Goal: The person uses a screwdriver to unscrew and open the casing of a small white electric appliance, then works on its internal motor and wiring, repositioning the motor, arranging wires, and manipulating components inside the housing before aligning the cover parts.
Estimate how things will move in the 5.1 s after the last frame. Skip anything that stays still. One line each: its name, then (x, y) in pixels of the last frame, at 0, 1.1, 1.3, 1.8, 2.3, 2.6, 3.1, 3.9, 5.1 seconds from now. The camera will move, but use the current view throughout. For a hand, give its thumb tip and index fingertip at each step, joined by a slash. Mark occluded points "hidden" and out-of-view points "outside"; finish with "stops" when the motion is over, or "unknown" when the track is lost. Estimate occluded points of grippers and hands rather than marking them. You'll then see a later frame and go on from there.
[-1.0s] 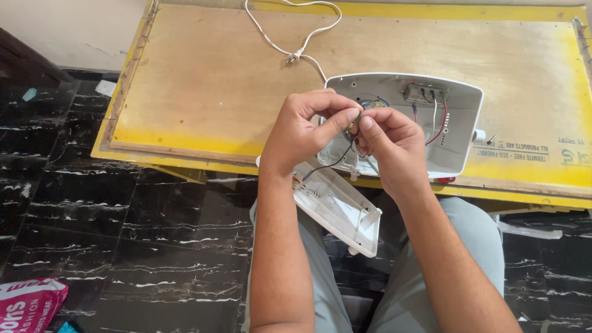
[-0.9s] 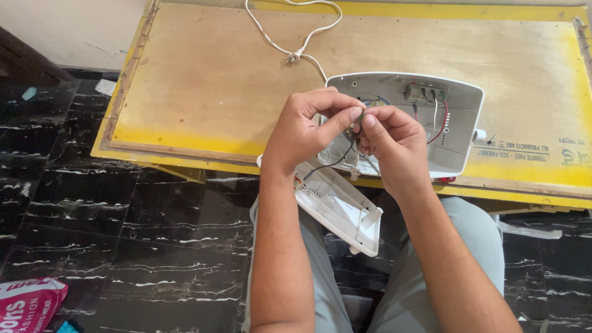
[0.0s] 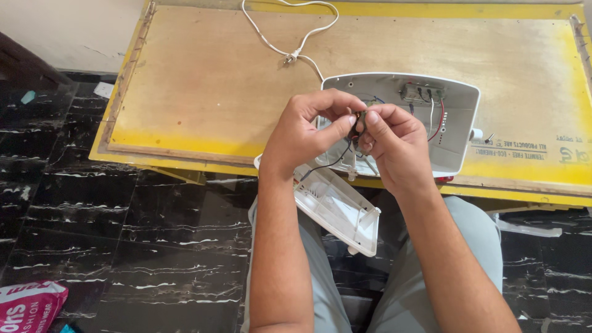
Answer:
small circuit board with wires: (359, 125) (351, 121) (351, 124) (351, 122) (349, 117) (349, 116) (348, 115) (351, 120) (347, 120)
left hand: (351, 119)/(360, 110) (347, 119)/(349, 104) (348, 118)/(349, 109) (345, 116)/(349, 104) (347, 116)/(345, 100) (347, 110)/(342, 94) (345, 110)/(342, 98) (345, 110)/(348, 99) (273, 133)/(280, 128)
right hand: (374, 115)/(368, 114) (352, 125)/(355, 117) (355, 124)/(357, 115) (359, 122)/(360, 112) (349, 126)/(353, 107) (351, 123)/(353, 115) (350, 124)/(354, 112) (355, 121)/(357, 108) (354, 119)/(358, 113)

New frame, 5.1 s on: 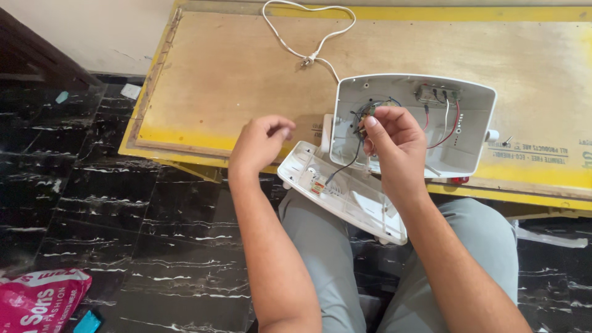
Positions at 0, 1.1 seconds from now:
white plastic appliance cover: (342, 192) (355, 184)
left hand: (290, 134)/(297, 128) (319, 152)/(320, 134)

